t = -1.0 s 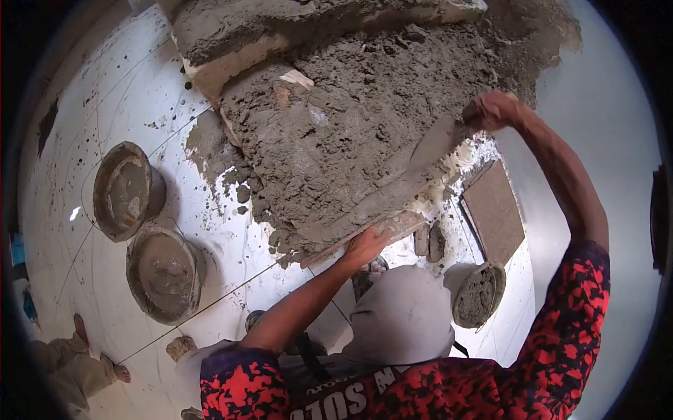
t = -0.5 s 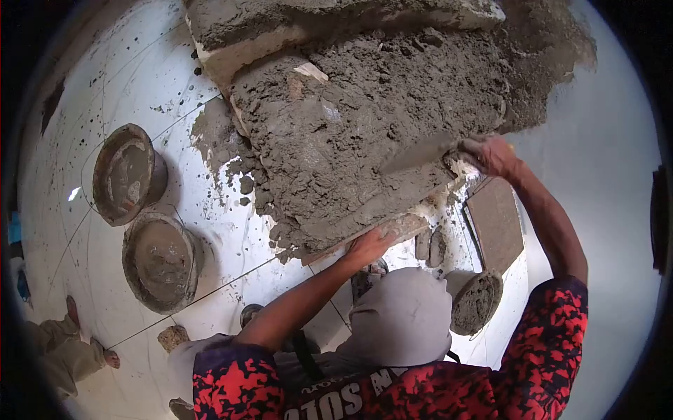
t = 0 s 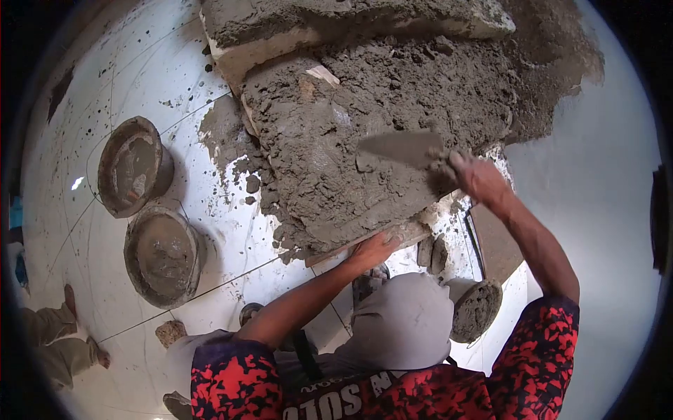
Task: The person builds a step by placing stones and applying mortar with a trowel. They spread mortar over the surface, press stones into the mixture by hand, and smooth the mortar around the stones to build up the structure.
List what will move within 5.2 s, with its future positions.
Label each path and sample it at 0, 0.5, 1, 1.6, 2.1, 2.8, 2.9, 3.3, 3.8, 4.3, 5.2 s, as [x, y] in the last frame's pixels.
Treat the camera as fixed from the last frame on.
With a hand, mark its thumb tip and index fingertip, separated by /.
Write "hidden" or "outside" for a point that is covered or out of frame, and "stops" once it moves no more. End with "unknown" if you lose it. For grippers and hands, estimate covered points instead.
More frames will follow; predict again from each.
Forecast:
metal trowel with wooden handle: [416, 149] [397, 145] [397, 139] [438, 121] [398, 98] [409, 103] [418, 122] [470, 112] [472, 116] [455, 100] [442, 95]
left hand: [399, 238]/[388, 230] [399, 243]/[389, 235] [389, 244]/[385, 229] [389, 246]/[383, 228] [388, 247]/[378, 232] [389, 253]/[385, 241] [386, 260]/[383, 248] [383, 274]/[381, 258] [381, 286]/[382, 276] [347, 303]/[343, 294] [261, 238]/[254, 225]
right hand: [450, 168]/[458, 161] [423, 175]/[427, 166] [423, 173]/[428, 165] [452, 150]/[456, 144] [419, 122]/[423, 121] [425, 127]/[427, 136] [439, 143]/[440, 148] [478, 123]/[480, 120] [455, 223]/[460, 209] [455, 137]/[463, 133] [454, 121]/[460, 125]

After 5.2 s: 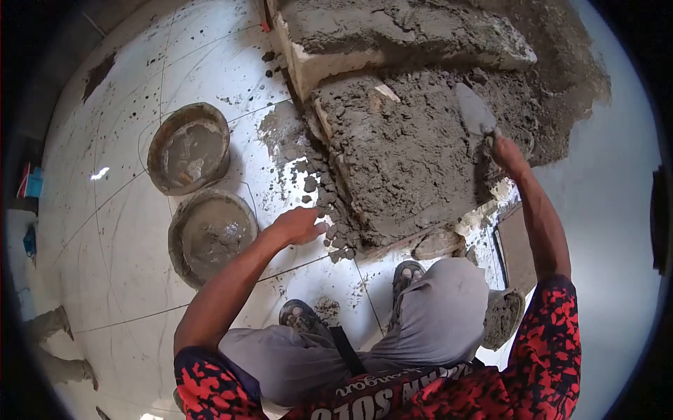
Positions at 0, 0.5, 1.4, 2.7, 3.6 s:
metal trowel with wooden handle: [480, 119] [406, 150] [418, 163] [462, 113] [480, 118]
left hand: [326, 228]/[316, 217] [333, 200]/[329, 187] [365, 214]/[349, 179] [341, 200]/[331, 177] [244, 322]/[221, 298]
right hand: [490, 141]/[494, 145] [448, 168]/[451, 168] [458, 166]/[454, 154] [476, 131]/[482, 129] [492, 140]/[498, 146]

